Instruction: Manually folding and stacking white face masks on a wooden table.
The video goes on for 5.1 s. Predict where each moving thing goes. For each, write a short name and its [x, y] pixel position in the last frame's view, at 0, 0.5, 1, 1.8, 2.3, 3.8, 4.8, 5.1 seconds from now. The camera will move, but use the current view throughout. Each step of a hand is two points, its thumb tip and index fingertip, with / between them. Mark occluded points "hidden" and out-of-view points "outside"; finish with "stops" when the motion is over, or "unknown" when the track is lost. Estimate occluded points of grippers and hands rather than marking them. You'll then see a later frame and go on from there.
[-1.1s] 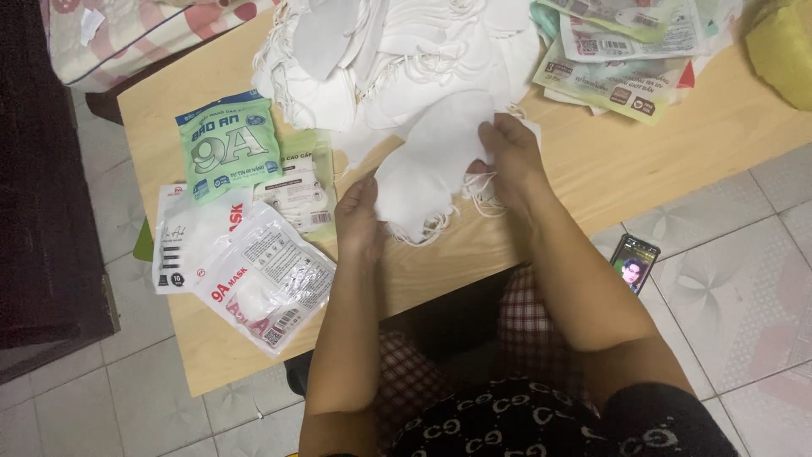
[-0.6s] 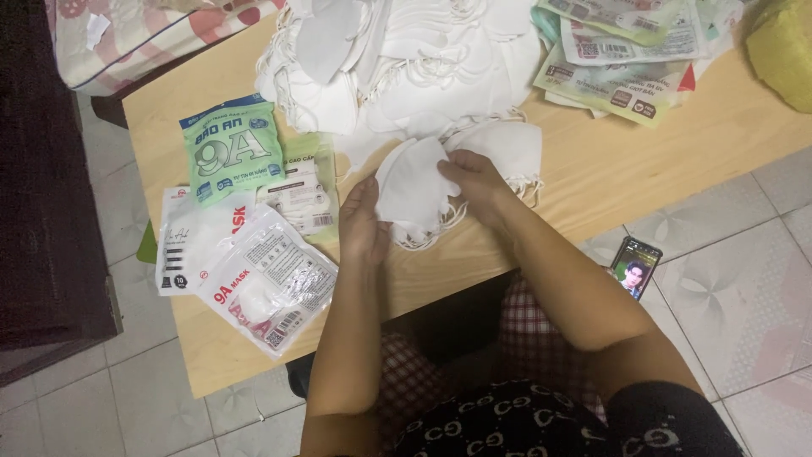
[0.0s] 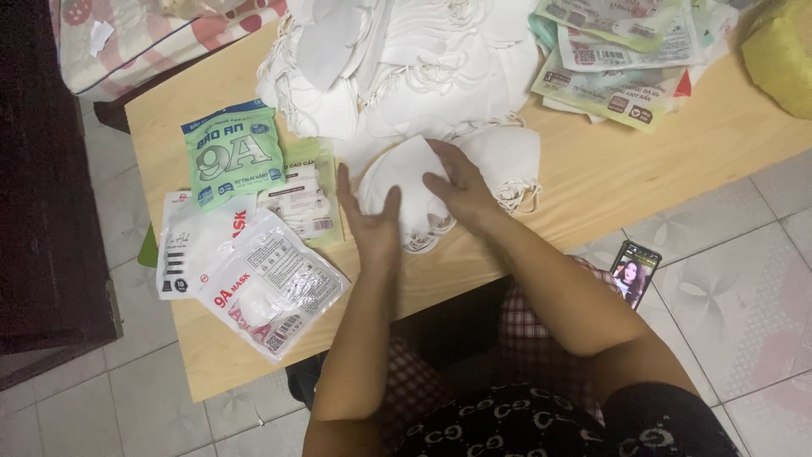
white folded face mask: [406, 182] [389, 181] [389, 181] hidden hidden hidden hidden hidden
white folded face mask: [504, 155] [504, 155] [483, 158] [410, 186] [396, 186] hidden hidden hidden
white folded face mask: hidden hidden hidden [491, 157] [491, 157] [411, 187] [394, 187] [394, 187]
white folded face mask: hidden hidden hidden hidden hidden [501, 152] [470, 154] [462, 139]
left hand: [402, 185]/[341, 161] [375, 197]/[367, 196] [378, 192]/[354, 181] [389, 191]/[376, 183] [377, 190]/[360, 177] [384, 202]/[370, 194] [373, 191]/[338, 166] [372, 189]/[372, 181]
right hand: [421, 172]/[427, 144] [492, 125]/[501, 108] [518, 140]/[524, 126] [448, 161]/[451, 156] [510, 154]/[534, 126] [445, 161]/[449, 153] [504, 142]/[505, 132] [507, 120]/[506, 116]

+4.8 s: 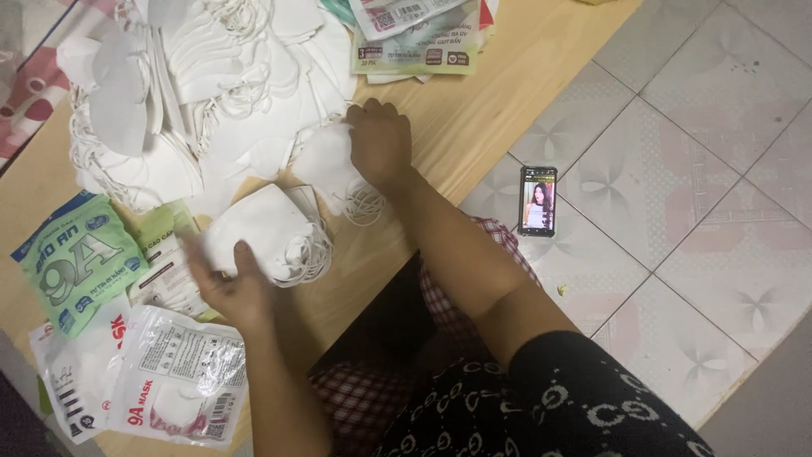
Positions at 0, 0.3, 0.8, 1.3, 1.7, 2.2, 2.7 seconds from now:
white folded face mask: [327, 159] [303, 152] [272, 220] [261, 224] [261, 224] hidden hidden
white folded face mask: hidden hidden [347, 153] [347, 153] [339, 158] [276, 206] [264, 227]
left hand: [239, 241]/[185, 235] [236, 241]/[232, 232] [257, 232]/[247, 227] [245, 243]/[230, 228] [238, 243]/[226, 231] [231, 235]/[229, 230] [237, 234]/[237, 253]
right hand: [355, 133]/[353, 123] [338, 116]/[336, 112] [290, 176]/[290, 167] [354, 152]/[352, 119] [351, 141]/[353, 119] [298, 191]/[303, 163] [308, 154]/[317, 127]

